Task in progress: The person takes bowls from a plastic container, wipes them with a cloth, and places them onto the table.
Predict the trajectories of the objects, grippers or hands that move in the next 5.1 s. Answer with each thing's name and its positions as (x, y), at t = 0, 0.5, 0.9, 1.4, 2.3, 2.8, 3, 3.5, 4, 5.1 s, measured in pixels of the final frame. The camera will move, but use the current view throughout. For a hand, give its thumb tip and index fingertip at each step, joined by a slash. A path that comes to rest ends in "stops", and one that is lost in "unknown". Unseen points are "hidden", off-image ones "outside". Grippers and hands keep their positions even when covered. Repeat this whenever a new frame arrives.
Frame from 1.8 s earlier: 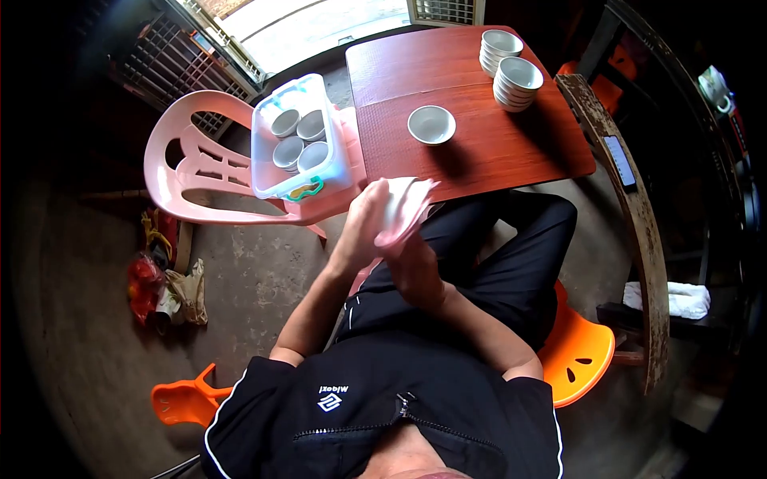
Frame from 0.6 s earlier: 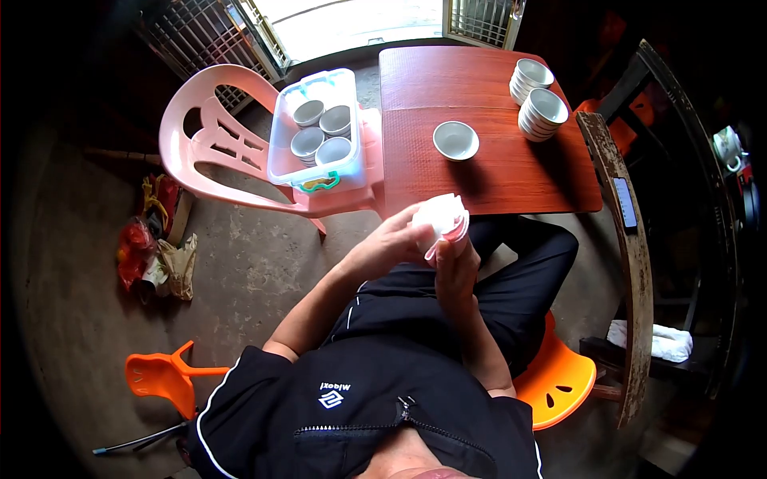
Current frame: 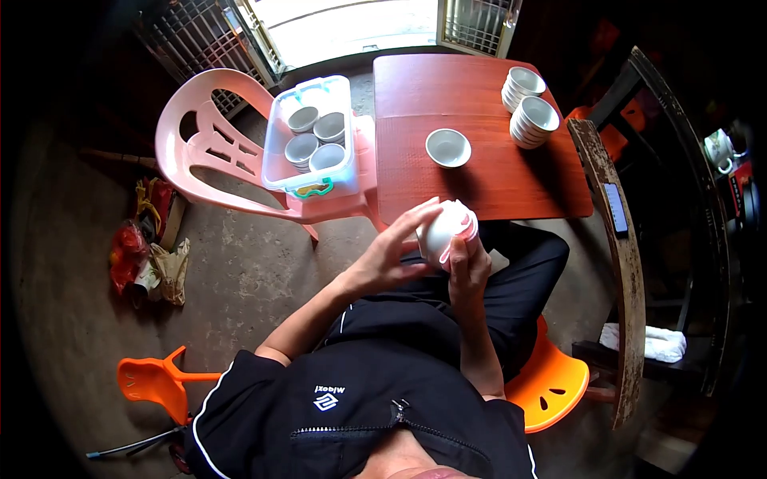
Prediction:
white ceramic bowl: (442, 235) (440, 238) (436, 239) (443, 252) (466, 213) (452, 137) (452, 145) stops
pink cloth: (460, 226) (461, 223) (454, 225) (476, 218) (493, 249) (519, 244) (516, 242) (531, 241) hidden (529, 242)
left hand: (434, 273)/(439, 206) (431, 274)/(439, 203) (434, 276)/(438, 211) (409, 253)/(434, 234) (453, 245)/(476, 236) (449, 153)/(457, 153) (448, 160)/(455, 161) (449, 165)/(455, 162) (520, 181)/(539, 142) (335, 125)/(339, 115)
right hand: (455, 241)/(450, 235) (456, 240)/(447, 233) (451, 238)/(441, 239) (504, 218)/(478, 206) (469, 239)/(463, 207) (528, 226)/(519, 211) (532, 227)/(520, 212) (548, 229)/(542, 208) (542, 228)/(534, 207) (535, 232)/(532, 210)

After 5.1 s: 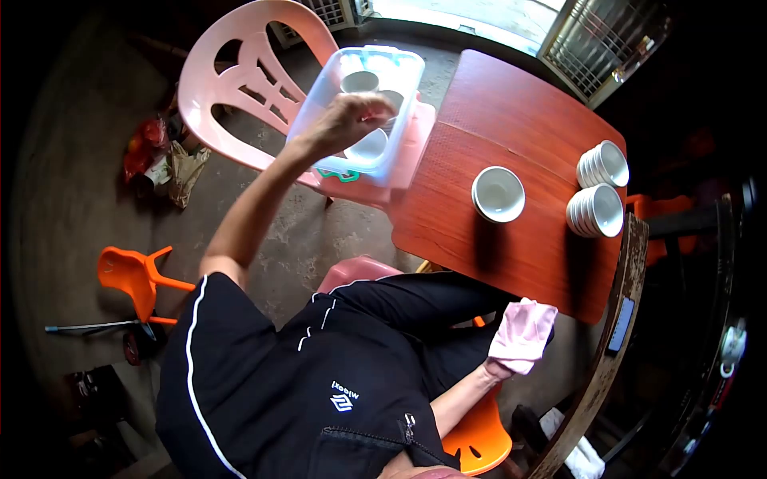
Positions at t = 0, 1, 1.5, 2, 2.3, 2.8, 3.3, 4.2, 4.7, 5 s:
white ceramic bowl: (366, 145) (388, 172) (407, 219) (424, 267) (434, 293) (430, 312) (414, 360) (420, 321) (407, 339) (422, 303)
pink cloth: (523, 334) (535, 288) (407, 339) (429, 310) (467, 300) (462, 305) (427, 359) (448, 321) (419, 336) (437, 333)
left hand: (382, 126)/(393, 116) (376, 171)/(389, 160) (402, 319)/(416, 305) (421, 312)/(432, 303) (406, 281)/(434, 263) (416, 327)/(434, 311) (390, 324)/(434, 307) (397, 327)/(435, 301) (378, 313)/(423, 297) (395, 308)/(429, 277)
right hand: (533, 328)/(543, 305) (545, 298)/(546, 263) (422, 327)/(434, 335) (436, 310)/(444, 301) (470, 308)/(477, 281) (443, 311)/(458, 284) (441, 350)/(416, 328) (449, 323)/(458, 291) (421, 325)/(417, 306) (458, 319)/(463, 294)

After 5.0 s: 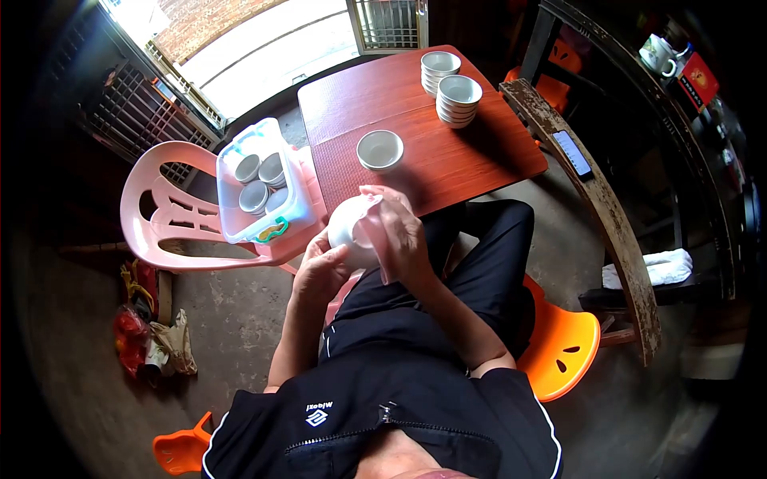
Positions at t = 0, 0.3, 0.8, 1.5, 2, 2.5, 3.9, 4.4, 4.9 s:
white ceramic bowl: (357, 232) (371, 265) (374, 243) (376, 269) (388, 270) (399, 270) (370, 265) (371, 261) (379, 258)
pink cloth: (380, 237) (369, 253) (400, 233) (369, 255) (367, 263) (396, 244) (381, 251) (375, 252) (387, 243)
left hand: (340, 247)/(354, 218) (344, 275)/(366, 247) (375, 271)/(378, 236) (368, 284)/(378, 246) (383, 288)/(385, 268) (396, 303)/(399, 282) (370, 296)/(377, 271) (369, 283)/(380, 257) (386, 287)/(388, 271)
right hand: (380, 213)/(370, 197) (360, 248)/(352, 236) (388, 229)/(381, 208) (372, 230)/(359, 228) (367, 245)/(362, 242) (398, 227)/(398, 246) (376, 228)/(357, 228) (377, 244)/(362, 231) (384, 230)/(382, 236)

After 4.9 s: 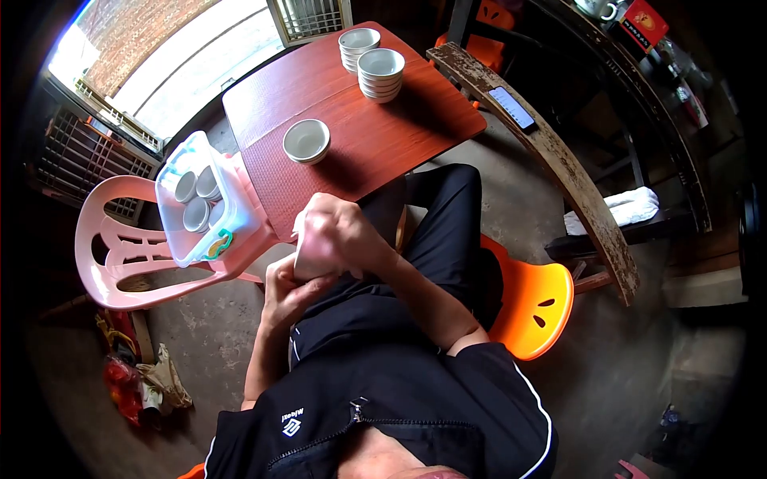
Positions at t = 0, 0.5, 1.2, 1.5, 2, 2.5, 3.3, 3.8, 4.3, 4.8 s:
white ceramic bowl: (314, 254) (316, 243) (314, 268) (317, 232) (322, 246) (309, 235) (323, 238) (313, 237) (327, 236) (325, 236)
pink cloth: (318, 237) (343, 231) (298, 258) (332, 206) (320, 216) (307, 213) (299, 218) (317, 202) (320, 204) (332, 203)
left hand: (329, 282)/(328, 265) (312, 270)/(321, 247) (283, 264)/(304, 237) (323, 266)/(319, 246) (313, 268)/(322, 246) (321, 262)/(317, 242) (336, 273)/(334, 260) (328, 272)/(325, 251) (339, 275)/(334, 259) (334, 275)/(332, 254)
right hand: (310, 225)/(312, 231) (324, 216)/(311, 212) (296, 251)/(282, 238) (333, 207)/(312, 197) (326, 207)/(310, 200) (314, 218)/(296, 200) (310, 232)/(301, 204) (320, 215)/(306, 199) (335, 200)/(311, 200) (327, 195)/(309, 194)

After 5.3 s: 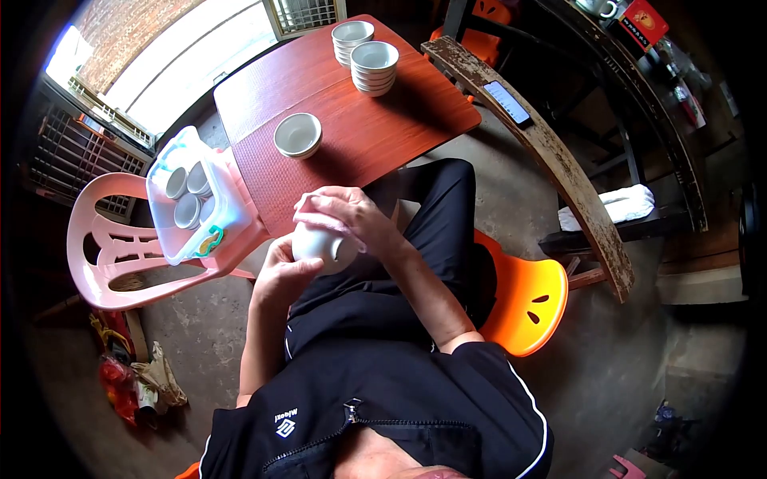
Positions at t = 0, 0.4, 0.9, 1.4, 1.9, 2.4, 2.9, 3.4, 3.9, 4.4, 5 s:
white ceramic bowl: (322, 243) (289, 223) (328, 220) (363, 161) (345, 153) (297, 153) (294, 147) (304, 142) (309, 144) (309, 149) (302, 159)
pink cloth: (321, 219) (336, 194) (336, 196) (379, 168) (388, 151) (312, 167) (338, 176) (334, 144) (326, 174) (322, 191) (293, 196)
left hand: (318, 265)/(328, 236) (286, 243)/(285, 211) (342, 249)/(341, 237) (357, 174)/(368, 170) (319, 147)/(340, 134) (274, 130)/(304, 127) (275, 134)/(294, 126) (277, 130)/(294, 119) (295, 135)/(299, 123) (291, 120)/(310, 117) (283, 142)/(307, 142)
right hand: (319, 213)/(305, 213) (360, 173)/(336, 165) (339, 188)/(320, 179) (377, 167)/(384, 141) (401, 133)/(372, 134) (295, 208)/(286, 174) (316, 197)/(312, 186) (321, 178)/(311, 164) (317, 200)/(317, 174) (317, 194)/(314, 177) (291, 227)/(284, 197)

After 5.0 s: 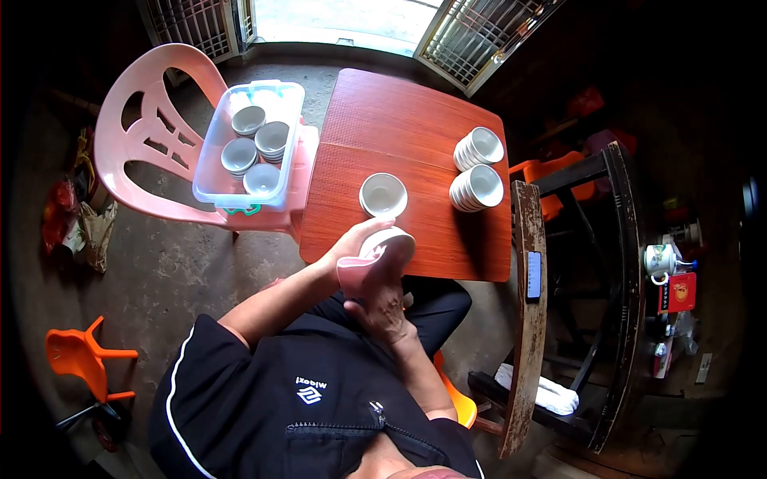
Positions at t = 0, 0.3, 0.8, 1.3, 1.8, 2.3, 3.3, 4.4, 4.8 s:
white ceramic bowl: (387, 249) (386, 245) (398, 241) (401, 252) (395, 247) (386, 253) (408, 259) (396, 258) (414, 263)
pink cloth: (361, 272) (393, 281) (399, 266) (413, 269) (393, 269) (376, 277) (388, 286) (391, 277) (429, 272)
left hand: (383, 219)/(398, 233) (389, 227)/(397, 223) (401, 236)/(406, 220) (411, 260)/(419, 220) (403, 242)/(418, 228) (396, 226)/(404, 234) (405, 259)/(413, 236) (396, 229)/(404, 236) (404, 243)/(407, 255)
right hand: (343, 294)/(353, 266) (402, 286)/(379, 265) (381, 277)/(383, 263) (399, 277)/(397, 268) (367, 286)/(368, 275) (349, 282)/(375, 249) (380, 286)/(390, 275) (378, 283)/(401, 264) (429, 279)/(435, 255)

